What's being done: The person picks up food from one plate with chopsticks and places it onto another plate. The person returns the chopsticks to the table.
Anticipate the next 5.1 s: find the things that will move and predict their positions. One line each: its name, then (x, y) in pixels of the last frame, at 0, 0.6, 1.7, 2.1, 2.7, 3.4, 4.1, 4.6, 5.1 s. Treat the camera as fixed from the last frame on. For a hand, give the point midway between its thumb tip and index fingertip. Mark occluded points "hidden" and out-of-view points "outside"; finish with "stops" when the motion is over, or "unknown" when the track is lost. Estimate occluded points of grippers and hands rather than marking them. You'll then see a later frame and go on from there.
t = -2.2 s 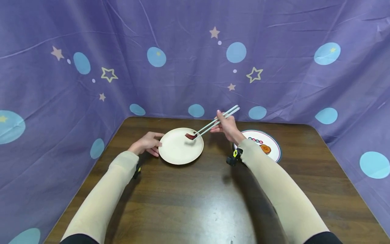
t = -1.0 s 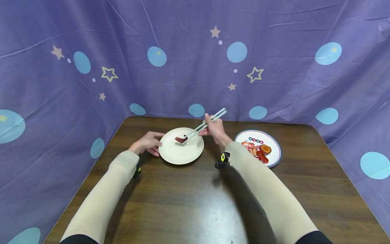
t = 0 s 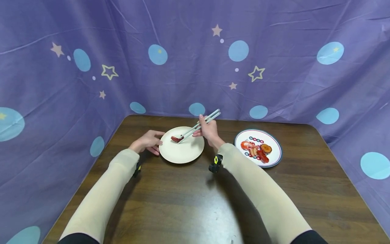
pale green chopsticks: (199, 127) (198, 127) (198, 128) (199, 126) (202, 124) (205, 124) (212, 126) (220, 125) (228, 126)
right hand: (195, 119) (194, 119) (194, 120) (196, 118) (198, 116) (202, 116) (210, 118) (217, 118) (225, 119)

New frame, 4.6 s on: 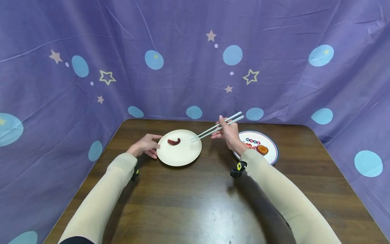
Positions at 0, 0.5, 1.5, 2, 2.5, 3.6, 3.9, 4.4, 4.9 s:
pale green chopsticks: (216, 127) (225, 128) (245, 129) (256, 129) (266, 130) (275, 130) (274, 130) (274, 130) (271, 131)
right hand: (214, 120) (222, 121) (242, 121) (253, 122) (264, 123) (272, 123) (270, 123) (268, 124) (266, 124)

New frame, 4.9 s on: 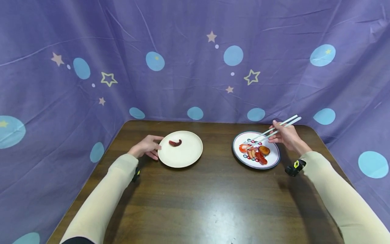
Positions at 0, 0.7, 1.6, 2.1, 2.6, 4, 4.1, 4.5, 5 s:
pale green chopsticks: (272, 131) (271, 131) (270, 131) (272, 128) (272, 125) (269, 122) (269, 122) (268, 122) (263, 122)
orange shrimp: (244, 148) (244, 148) (244, 147) (245, 143) (245, 142) (244, 141) (244, 141) (243, 140) (238, 141)
right hand: (267, 125) (264, 125) (266, 124) (269, 121) (268, 118) (265, 115) (264, 115) (264, 114) (258, 116)

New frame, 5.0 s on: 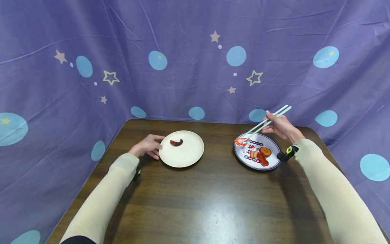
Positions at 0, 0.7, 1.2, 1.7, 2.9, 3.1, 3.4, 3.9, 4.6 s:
pale green chopsticks: (265, 123) (259, 122) (255, 122) (251, 121) (240, 122) (237, 122) (235, 121) (231, 120) (224, 120)
orange shrimp: (240, 142) (234, 141) (231, 141) (228, 139) (217, 140) (215, 141) (213, 140) (209, 140) (202, 139)
right hand: (260, 116) (254, 115) (251, 115) (247, 114) (236, 114) (234, 114) (232, 114) (228, 112) (221, 112)

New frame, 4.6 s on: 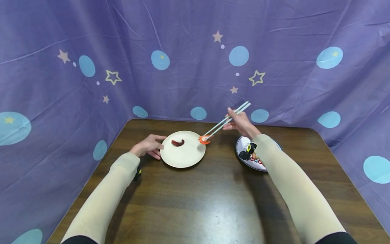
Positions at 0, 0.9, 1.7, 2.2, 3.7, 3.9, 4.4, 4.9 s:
pale green chopsticks: (226, 121) (220, 122) (215, 125) (212, 126) (212, 127) (212, 127) (211, 127) (208, 128)
orange shrimp: (204, 140) (198, 141) (193, 143) (191, 145) stops
right hand: (223, 113) (216, 114) (212, 117) (208, 119) (208, 120) (208, 121) stops

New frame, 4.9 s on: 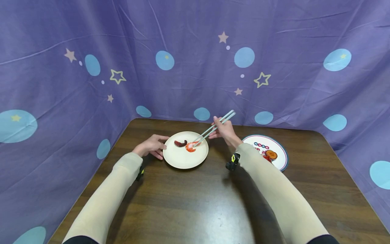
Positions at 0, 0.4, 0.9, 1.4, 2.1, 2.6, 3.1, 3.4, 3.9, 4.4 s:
pale green chopsticks: (212, 129) (211, 128) (212, 126) (215, 125) (222, 127) (226, 128) (231, 129) (236, 129) (239, 129) (243, 130)
right hand: (209, 121) (206, 121) (207, 120) (211, 118) (218, 120) (222, 121) (228, 122) (232, 121) (236, 121) (240, 122)

